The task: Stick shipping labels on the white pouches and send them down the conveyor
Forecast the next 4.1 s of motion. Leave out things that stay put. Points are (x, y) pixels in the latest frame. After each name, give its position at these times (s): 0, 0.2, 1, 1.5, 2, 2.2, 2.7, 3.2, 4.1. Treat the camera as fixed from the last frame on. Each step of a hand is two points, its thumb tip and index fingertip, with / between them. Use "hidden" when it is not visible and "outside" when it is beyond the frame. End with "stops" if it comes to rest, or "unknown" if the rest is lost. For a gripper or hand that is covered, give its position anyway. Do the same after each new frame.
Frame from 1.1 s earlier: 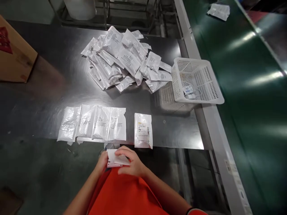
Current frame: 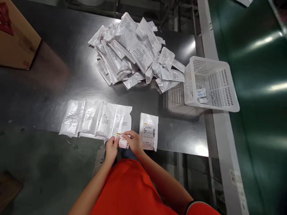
strip of shipping labels: (122, 142) (122, 143) (108, 143) (104, 139) (100, 139) (100, 144) (88, 145) (86, 141) hidden
white pouch: (122, 121) (122, 121) (131, 122) stops
white pouch: (106, 120) (106, 120) (106, 120) (106, 120) (106, 120) (107, 119) (112, 122) (115, 120) (115, 120)
shipping label: hidden (122, 125) (132, 122) stops
shipping label: hidden hidden hidden hidden (105, 118) (105, 119) (112, 123) (115, 121) (115, 121)
left hand: (119, 137)/(117, 144) (118, 139)/(118, 143) (109, 153)/(111, 151) (102, 146)/(101, 138) (98, 137)/(100, 140) (98, 151)/(100, 151) (87, 153)/(91, 150) (83, 147)/(86, 140) unknown
right hand: (123, 134)/(122, 135) (123, 119)/(123, 120) (125, 119)/(127, 112) (102, 136)/(103, 135) (107, 110)/(107, 112) (107, 110)/(110, 107) (104, 120)/(108, 112) (81, 132)/(84, 130) (92, 106)/(93, 105)

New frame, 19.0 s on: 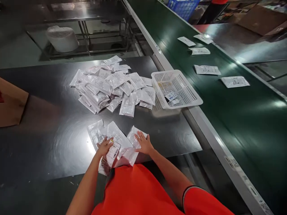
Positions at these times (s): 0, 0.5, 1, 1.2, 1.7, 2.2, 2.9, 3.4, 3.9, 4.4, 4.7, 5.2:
strip of shipping labels: (112, 153) (117, 155) (106, 162) (108, 162) (118, 157) (121, 156) (132, 155) (129, 163) (125, 174) (128, 192) (155, 170) (172, 166)
white pouch: (97, 135) (93, 146) stops
white pouch: (118, 137) (115, 135) (115, 136) (115, 136) (109, 135) (108, 140) stops
white pouch: (135, 144) (138, 139) (134, 137) (132, 136) (124, 133) (124, 137) stops
white pouch: (128, 105) (128, 105) (128, 105) (128, 105) (128, 105) (132, 105) (141, 136) (139, 135) stops
white pouch: hidden hidden hidden hidden hidden (149, 95) (149, 95) (160, 113) (179, 143) (155, 134) (161, 138) (160, 137)
left hand: (113, 142)/(115, 146) (119, 145)/(117, 151) (107, 152)/(105, 159) (106, 152)/(106, 159) (118, 147)/(118, 152) (120, 147)/(121, 152) (135, 147)/(133, 152) unknown
right hand: (136, 149)/(135, 135) (140, 139)/(143, 138) (125, 143)/(125, 135) (129, 139)/(132, 131) (125, 137)/(124, 131) (134, 112)/(134, 112) (148, 128)/(151, 124) unknown

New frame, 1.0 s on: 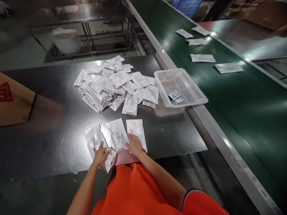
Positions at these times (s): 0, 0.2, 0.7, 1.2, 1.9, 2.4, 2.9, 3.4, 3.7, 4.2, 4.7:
strip of shipping labels: (109, 159) (111, 159) (121, 154) (124, 154) (135, 153) (132, 161) (128, 170) (132, 188) (159, 167) (175, 164) (168, 164)
white pouch: (118, 134) (118, 134) (112, 133) (111, 138) stops
white pouch: (136, 135) (135, 134) (127, 132) (126, 135) stops
white pouch: (130, 104) (130, 104) (130, 104) (134, 104) (144, 134) (142, 133) stops
white pouch: hidden hidden hidden (152, 93) (152, 93) (163, 111) (182, 141) (158, 132) (163, 135) stops
left hand: (110, 149)/(109, 156) (110, 149)/(110, 156) (121, 144)/(121, 149) (123, 145)/(124, 150) (138, 144)/(136, 150) unknown
right hand: (128, 141)/(127, 133) (132, 137)/(135, 129) (127, 135)/(126, 129) (136, 110)/(136, 110) (151, 127)/(154, 122) unknown

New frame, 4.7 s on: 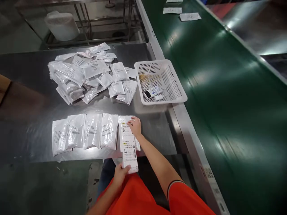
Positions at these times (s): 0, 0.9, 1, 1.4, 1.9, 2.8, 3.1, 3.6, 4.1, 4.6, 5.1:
strip of shipping labels: (116, 163) (107, 162) (104, 160) (106, 153) (103, 165) (77, 166) (85, 155) (82, 161) (69, 153) (57, 155) (75, 162)
shipping label: hidden hidden hidden (106, 142) (109, 131) (114, 129) stops
shipping label: hidden hidden hidden hidden hidden hidden (83, 143) (95, 129) stops
right hand: (128, 122)/(128, 123) (106, 146)/(107, 142) (102, 153)/(103, 150) (106, 135)/(106, 138) (108, 122)/(112, 116) (75, 162)/(75, 160) (86, 135)/(87, 137) (91, 128)/(94, 121) unknown

